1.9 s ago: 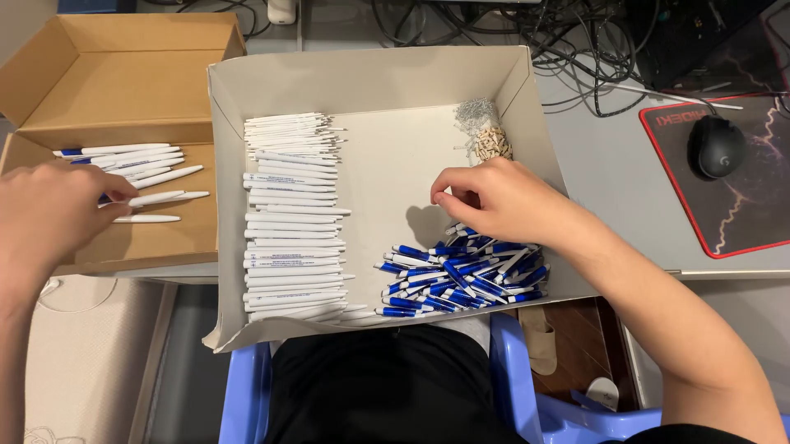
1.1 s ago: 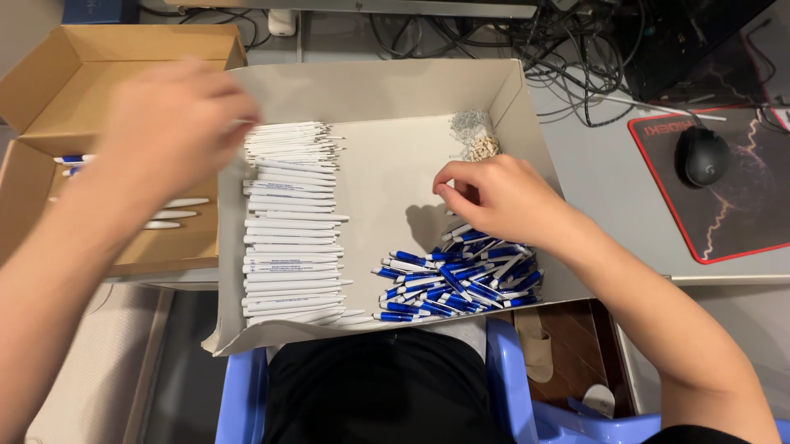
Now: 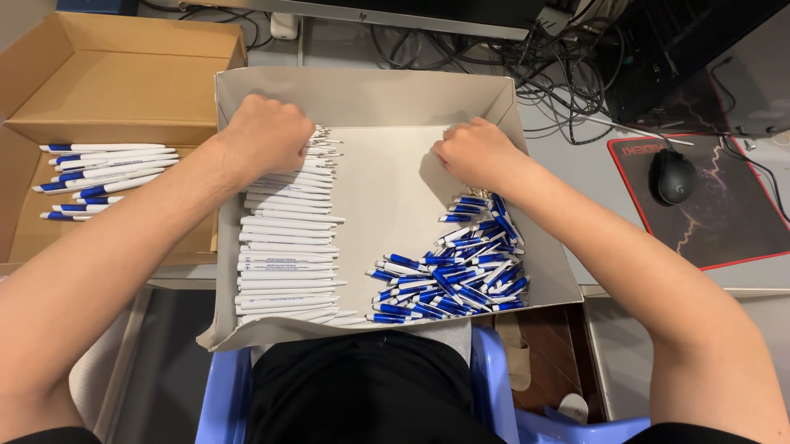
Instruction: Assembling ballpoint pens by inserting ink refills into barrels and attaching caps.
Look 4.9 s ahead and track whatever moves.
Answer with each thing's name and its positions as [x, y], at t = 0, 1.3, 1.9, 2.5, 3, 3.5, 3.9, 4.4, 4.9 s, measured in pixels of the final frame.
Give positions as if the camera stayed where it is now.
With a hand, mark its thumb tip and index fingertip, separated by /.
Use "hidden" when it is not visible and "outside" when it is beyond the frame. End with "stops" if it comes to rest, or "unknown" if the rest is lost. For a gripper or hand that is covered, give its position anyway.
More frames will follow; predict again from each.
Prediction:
thin white ink refill: hidden [363, 268] [377, 271] [392, 268] [407, 258] [423, 239] [409, 225] [404, 235] [418, 226]
left hand: [294, 149]/[291, 146] [353, 273]/[364, 268] [357, 274]/[372, 272] [372, 276]/[357, 277] [377, 253]/[369, 270] [418, 241]/[397, 237] [309, 180]/[299, 177] [279, 166]/[284, 162] [289, 168]/[290, 162]
right hand: [451, 163]/[449, 158] [427, 256]/[414, 253] [421, 265]/[408, 263] [424, 263]/[424, 263] [439, 254]/[436, 260] [439, 244]/[429, 239] [447, 231]/[439, 235] [439, 238]/[427, 239] [438, 239]/[427, 238]

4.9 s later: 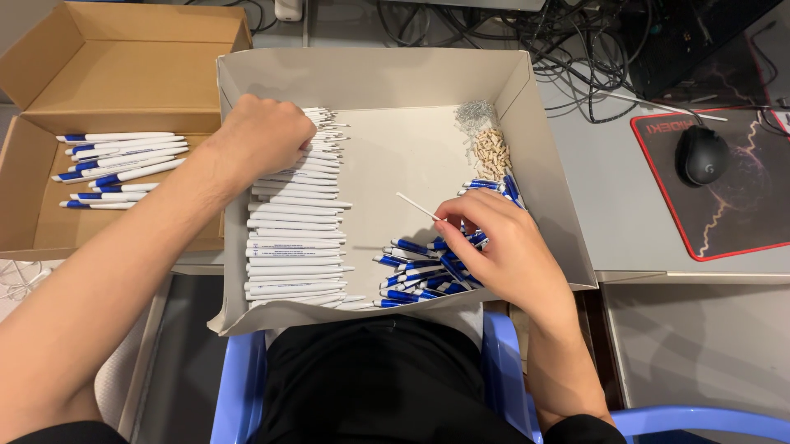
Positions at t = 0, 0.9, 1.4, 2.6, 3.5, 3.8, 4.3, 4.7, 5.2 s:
thin white ink refill: [422, 208] [429, 197] [497, 204] [489, 208] [449, 211] hidden hidden hidden hidden
white pen barrel: hidden [333, 126] [375, 190] [393, 223] [389, 230] [389, 231] [370, 212] [365, 202] [365, 202]
left hand: [294, 152]/[295, 145] [324, 136]/[333, 115] [378, 205]/[376, 184] [396, 234]/[410, 228] [387, 242]/[395, 238] [391, 244]/[397, 238] [368, 220]/[374, 227] [353, 221]/[373, 220] [358, 222]/[373, 222]
right hand: [443, 221]/[432, 221] [448, 218]/[446, 224] [460, 202]/[458, 197] [447, 210]/[447, 212] [453, 209]/[436, 204] [449, 213]/[436, 191] [488, 158]/[481, 155] [483, 163]/[477, 164] [477, 154]/[476, 152]

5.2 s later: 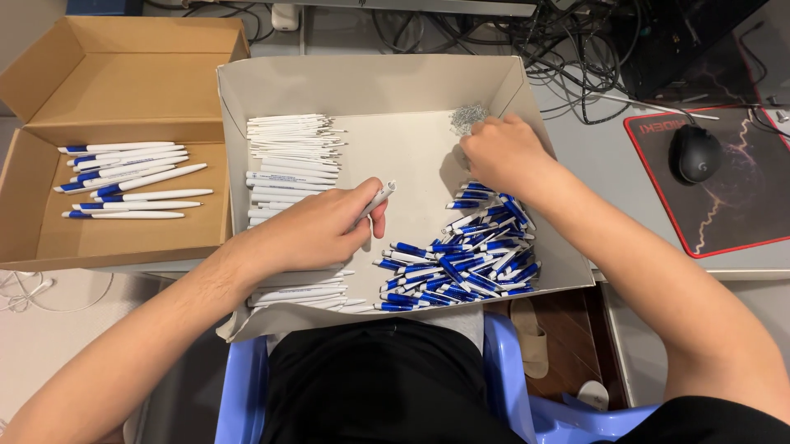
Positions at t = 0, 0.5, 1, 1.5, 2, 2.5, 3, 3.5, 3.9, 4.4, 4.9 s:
white pen barrel: [368, 207] [365, 205] [360, 207] [349, 179] [344, 169] [332, 151] [346, 166] [353, 174] [358, 187] stops
blue pen cap with white clip: hidden hidden hidden [432, 180] [392, 214] [383, 176] [390, 187] [392, 192] stops
small beige plastic clicker insert: hidden hidden hidden [438, 144] [398, 177] [420, 171] [411, 179] [406, 183] [406, 190] hidden hidden
left hand: [360, 227]/[376, 227] [358, 224]/[369, 223] [359, 224]/[370, 223] [384, 211]/[359, 198] [390, 214]/[351, 184] [372, 191]/[345, 170] [377, 203]/[358, 187] [380, 206]/[362, 195] [391, 214]/[368, 206] [391, 213]/[369, 208] [389, 210]/[360, 202]
right hand: [475, 158]/[474, 156] [463, 180]/[460, 184] [464, 179]/[468, 180] [423, 160]/[419, 160] [381, 188]/[377, 192] [424, 181]/[417, 162] [419, 179]/[412, 174] [410, 187]/[407, 187] [413, 188]/[406, 189] [418, 189]/[405, 191] [409, 196]/[411, 191]

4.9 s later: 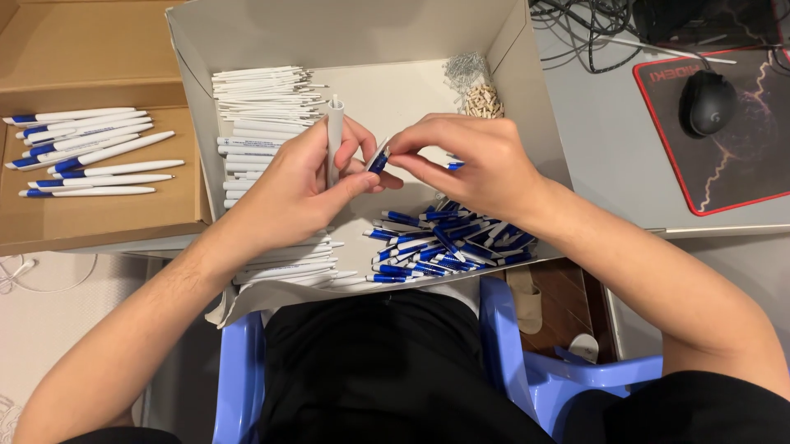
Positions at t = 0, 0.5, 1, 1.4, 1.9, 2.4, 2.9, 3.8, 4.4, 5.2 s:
white pen barrel: [333, 147] [323, 138] [329, 143] [331, 188] [325, 249] [339, 156] [347, 169] [361, 178] stops
blue pen cap with white clip: [379, 158] [374, 154] [404, 145] [434, 163] [445, 217] [425, 152] [421, 160] [417, 169] [417, 171] [410, 171]
left hand: [372, 176]/[337, 168] [369, 169]/[329, 163] [371, 165]/[329, 167] [339, 196]/[340, 185] [341, 253]/[329, 266] [348, 165]/[351, 160] [352, 175]/[354, 177] [361, 181]/[362, 188] [365, 188]/[366, 190] [385, 184]/[384, 171]
right hand: [393, 160]/[395, 153] [390, 162]/[389, 152] [405, 152]/[409, 139] [427, 171]/[416, 164] [446, 222]/[441, 224] [423, 158]/[407, 147] [423, 166]/[410, 159] [415, 176]/[404, 169] [415, 175]/[403, 171] [412, 168]/[407, 168]

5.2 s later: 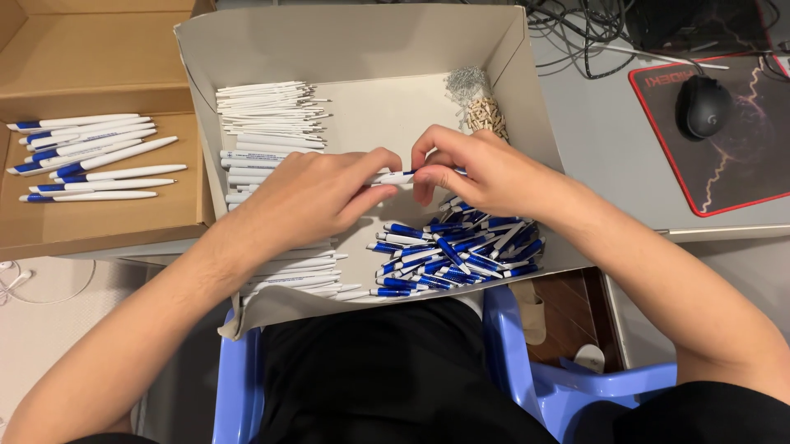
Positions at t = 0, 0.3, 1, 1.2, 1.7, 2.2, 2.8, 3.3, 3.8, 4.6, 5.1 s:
left hand: [390, 190]/[388, 177] [389, 180]/[390, 180] [391, 190]/[393, 181] [388, 185]/[386, 180] [392, 202]/[405, 168] [381, 186]/[395, 173] [381, 182]/[367, 199] [383, 202]/[384, 180] [386, 185]/[373, 201] [385, 193]/[383, 186] [384, 201]/[383, 191]
right hand: [417, 173]/[412, 174] [416, 181]/[412, 180] [419, 172]/[425, 204] [418, 179]/[405, 172] [423, 174]/[431, 202] [425, 179]/[416, 173] [417, 194]/[410, 175] [423, 170]/[430, 197] [421, 190]/[414, 173] [423, 188]/[418, 176] [424, 171]/[432, 200]

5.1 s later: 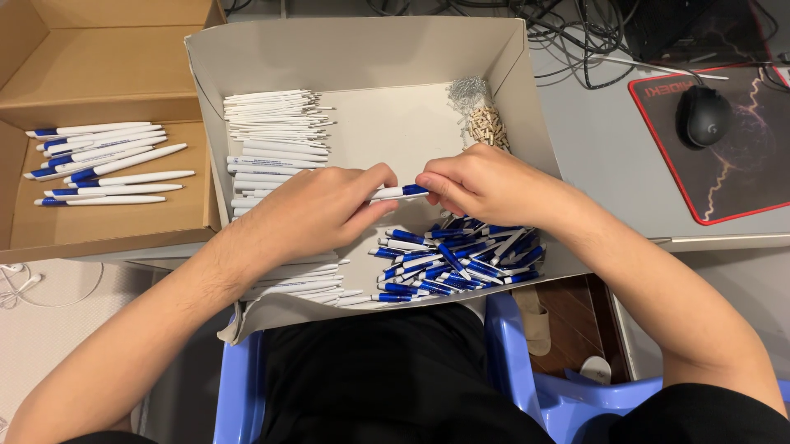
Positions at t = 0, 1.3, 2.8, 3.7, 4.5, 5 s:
white pen barrel: [375, 194] [378, 191] [385, 181] [243, 80] [85, 170] [140, 180]
blue pen cap with white clip: [418, 189] [420, 185] [417, 178] [145, 45] [104, 146] [87, 188]
left hand: [385, 205]/[384, 196] [388, 202]/[383, 197] [384, 186]/[384, 194] [165, 84]/[199, 40] [83, 168]/[84, 171] [104, 101]/[109, 99]
right hand: [424, 177]/[432, 205] [422, 181]/[423, 195] [417, 185]/[414, 189] [433, 187]/[436, 194] [437, 182]/[442, 193] [442, 168]/[442, 179]

